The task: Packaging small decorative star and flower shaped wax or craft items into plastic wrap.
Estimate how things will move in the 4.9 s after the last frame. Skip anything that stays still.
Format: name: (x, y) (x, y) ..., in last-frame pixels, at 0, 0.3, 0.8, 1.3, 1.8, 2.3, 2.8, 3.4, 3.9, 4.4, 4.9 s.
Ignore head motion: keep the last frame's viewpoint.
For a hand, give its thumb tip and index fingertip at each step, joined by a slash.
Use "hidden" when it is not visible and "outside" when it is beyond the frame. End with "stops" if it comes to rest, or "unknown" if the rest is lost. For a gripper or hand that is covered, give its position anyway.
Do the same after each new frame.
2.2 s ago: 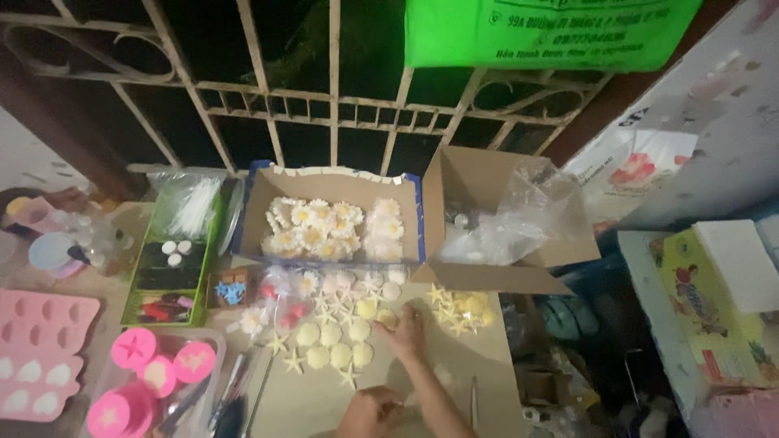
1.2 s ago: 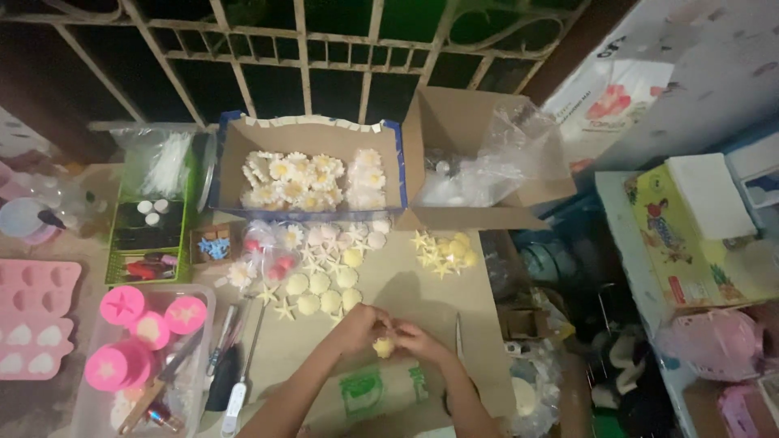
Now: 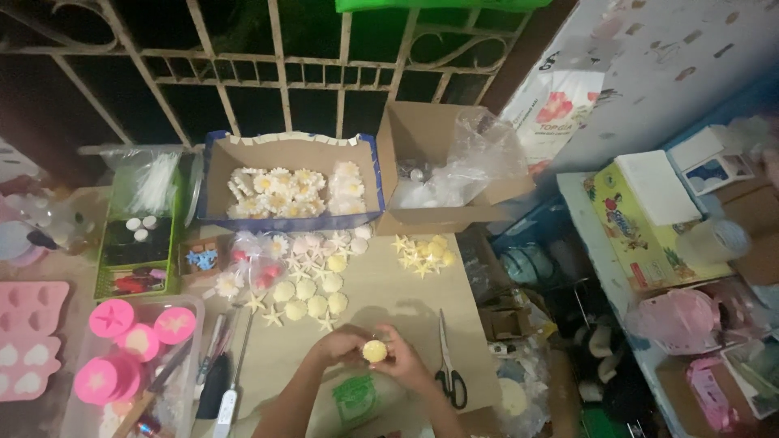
yellow wax seashell: (375, 352) (372, 351) (371, 346) (369, 347) (379, 352) (381, 353) (373, 343) (371, 337) (357, 288) (396, 300) (399, 312)
black-handled scissors: (447, 361) (447, 361) (447, 361) (447, 361) (462, 363) (446, 379) (425, 386) (393, 390) (461, 364) hidden hidden
left hand: (372, 348)/(377, 345) (366, 346)/(372, 348) (366, 349)/(369, 340) (371, 346)/(369, 350) (377, 353)/(379, 352) (382, 354)/(381, 354) (373, 347)/(373, 344) (370, 339)/(370, 337) (350, 293)/(352, 291) (381, 301)/(387, 302) (386, 313)/(400, 313)
right hand: (371, 365)/(377, 328) (367, 365)/(368, 349) (366, 361)/(367, 349) (419, 358)/(427, 344) (471, 392)/(470, 389) (479, 405)/(477, 369) (449, 417)/(448, 381) (410, 422)/(421, 413) (455, 391)/(468, 387) (434, 329)/(432, 305) (407, 329)/(411, 323)

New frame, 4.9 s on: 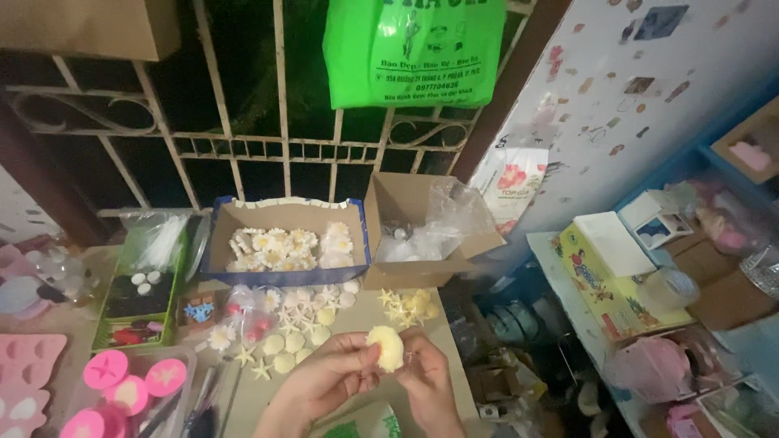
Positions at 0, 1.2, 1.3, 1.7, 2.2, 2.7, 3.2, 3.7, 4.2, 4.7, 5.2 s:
yellow wax seashell: (386, 348) (381, 388) (377, 394) (366, 405) (351, 344) (358, 354) (368, 364) (381, 367) (396, 352) (395, 362) (399, 372)
left hand: (374, 347)/(386, 349) (369, 373)/(376, 369) (361, 382)/(378, 374) (356, 389)/(374, 376) (358, 356)/(351, 337) (360, 363)/(356, 340) (365, 372)/(361, 348) (377, 380)/(372, 358) (398, 372)/(381, 307) (397, 378)/(375, 319) (401, 385)/(387, 340)
right hand: (393, 364)/(396, 359) (374, 364)/(387, 341) (366, 380)/(373, 362) (388, 382)/(373, 364) (381, 368)/(392, 352) (397, 340)/(399, 340) (378, 346)/(372, 343) (371, 370)/(363, 364) (408, 363)/(411, 354) (406, 365)/(417, 335) (422, 336)/(412, 341)

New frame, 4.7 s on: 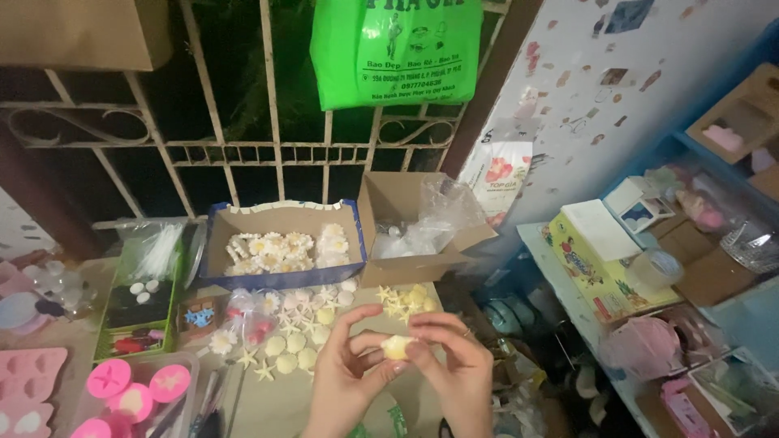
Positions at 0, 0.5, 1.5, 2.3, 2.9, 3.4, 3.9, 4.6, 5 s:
yellow wax seashell: (399, 348) (403, 358) (373, 361) (384, 310) stops
roll of plastic wrap with green print: (380, 421) (380, 421) (380, 421) (380, 421) outside (354, 420) (351, 430) (355, 432) (354, 437)
left hand: (401, 365)/(377, 310) (405, 371)/(389, 329) (376, 373)/(375, 358) unknown
right hand: (409, 351)/(418, 322) (423, 324)/(412, 330) (386, 376)/(377, 374) (387, 312)/(390, 314) (410, 382)/(405, 405) (432, 408)/(429, 414) (359, 423)/(363, 392) (353, 392)/(353, 391) (352, 397)/(351, 396)

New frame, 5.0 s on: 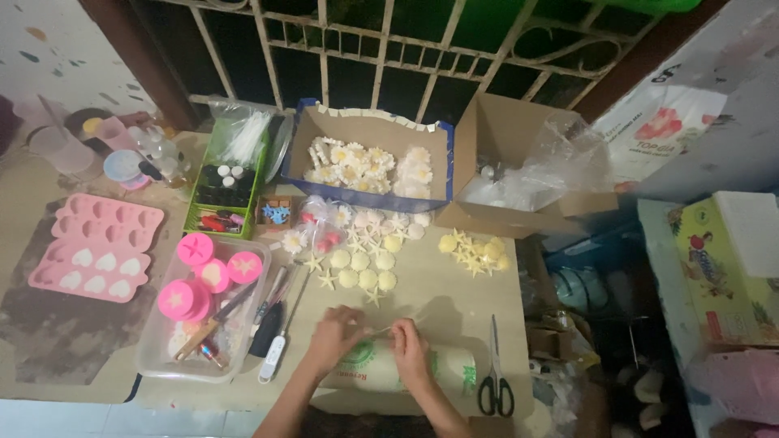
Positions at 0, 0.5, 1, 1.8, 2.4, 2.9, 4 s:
cream wax starfish: (374, 297) (374, 297) (374, 296) (382, 328) (373, 342) stops
left hand: (360, 329)/(354, 316) (380, 335)/(383, 328) (375, 354)/(376, 344) (379, 322)/(383, 315) (380, 322)/(382, 323) (378, 323)/(380, 321) (377, 351)/(382, 339)
right hand: (397, 327)/(396, 326) (394, 327)/(394, 328) (368, 302)/(380, 295) (384, 320)/(376, 317) (396, 305)/(373, 332) (366, 359)/(381, 316) (375, 359)/(374, 340)

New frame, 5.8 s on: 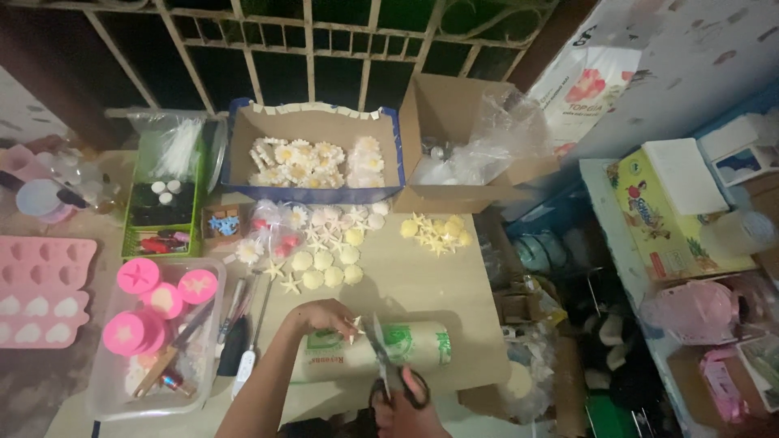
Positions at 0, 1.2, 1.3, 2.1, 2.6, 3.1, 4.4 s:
cream wax starfish: (355, 327) (356, 310) (355, 307) (389, 246) (471, 255) (514, 278) (504, 284)
black-handled scissors: (385, 359) (371, 358) (368, 357) (471, 338) (531, 367) stops
left hand: (352, 336)/(354, 333) (355, 317)/(355, 312) (355, 316)/(355, 312) (384, 251)/(385, 253) (468, 260)/(469, 259) (517, 285)/(520, 283) (506, 286)/(501, 271)
right hand: (412, 429)/(413, 418) (393, 399)/(402, 379) (388, 398)/(398, 380) (463, 351)/(476, 357) (492, 295)/(484, 270) (522, 283)/(516, 283) (518, 304)/(520, 297)

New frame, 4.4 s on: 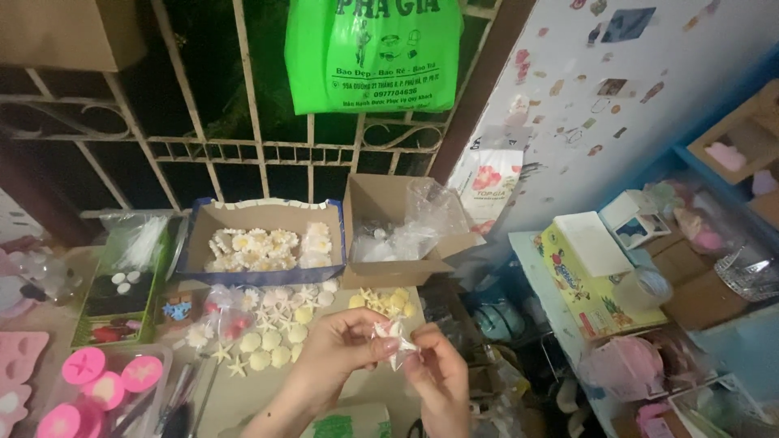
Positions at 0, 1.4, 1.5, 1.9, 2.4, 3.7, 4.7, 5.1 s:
cream wax starfish: (396, 342) (396, 352) (396, 353) (400, 366) (393, 351) (385, 355) (389, 343) (387, 344)
left hand: (391, 343)/(391, 331) (390, 363)/(392, 340) (391, 364)/(392, 341) (395, 381)/(398, 358) (399, 362)/(384, 329) (399, 368)/(403, 299) (396, 361)/(393, 299) (396, 361)/(386, 287)
right hand: (410, 359)/(414, 354) (422, 356)/(412, 353) (423, 359)/(412, 356) (415, 368)/(416, 366) (402, 342)/(397, 337) (400, 355)/(403, 342) (393, 334)/(384, 332) (389, 339)/(371, 324)

